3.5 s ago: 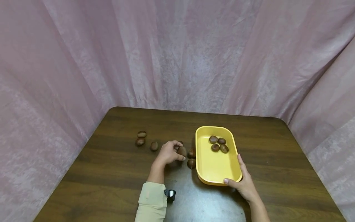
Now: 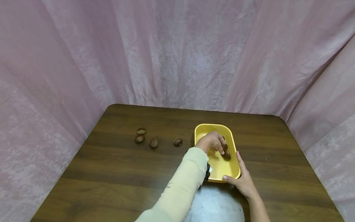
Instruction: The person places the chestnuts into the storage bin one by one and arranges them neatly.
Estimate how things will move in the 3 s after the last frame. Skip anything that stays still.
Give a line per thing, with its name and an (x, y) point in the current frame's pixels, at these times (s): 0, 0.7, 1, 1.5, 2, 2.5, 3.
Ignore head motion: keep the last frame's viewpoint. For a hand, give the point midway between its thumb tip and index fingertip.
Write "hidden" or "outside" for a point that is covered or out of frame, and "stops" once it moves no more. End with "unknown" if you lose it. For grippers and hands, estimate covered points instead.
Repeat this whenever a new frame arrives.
left hand: (222, 149) (215, 142) (210, 145) (198, 150) (187, 150) (180, 147) (178, 142)

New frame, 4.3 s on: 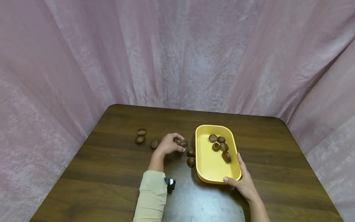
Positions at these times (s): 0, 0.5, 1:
round brown chestnut: (183, 144) (192, 142) (203, 142)
left hand: (183, 145) (191, 144) (201, 143)

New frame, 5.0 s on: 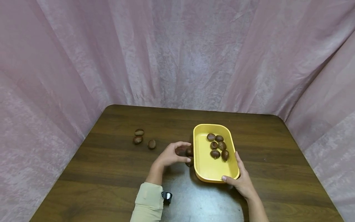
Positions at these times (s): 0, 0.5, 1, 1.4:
left hand: (188, 152) (186, 159) stops

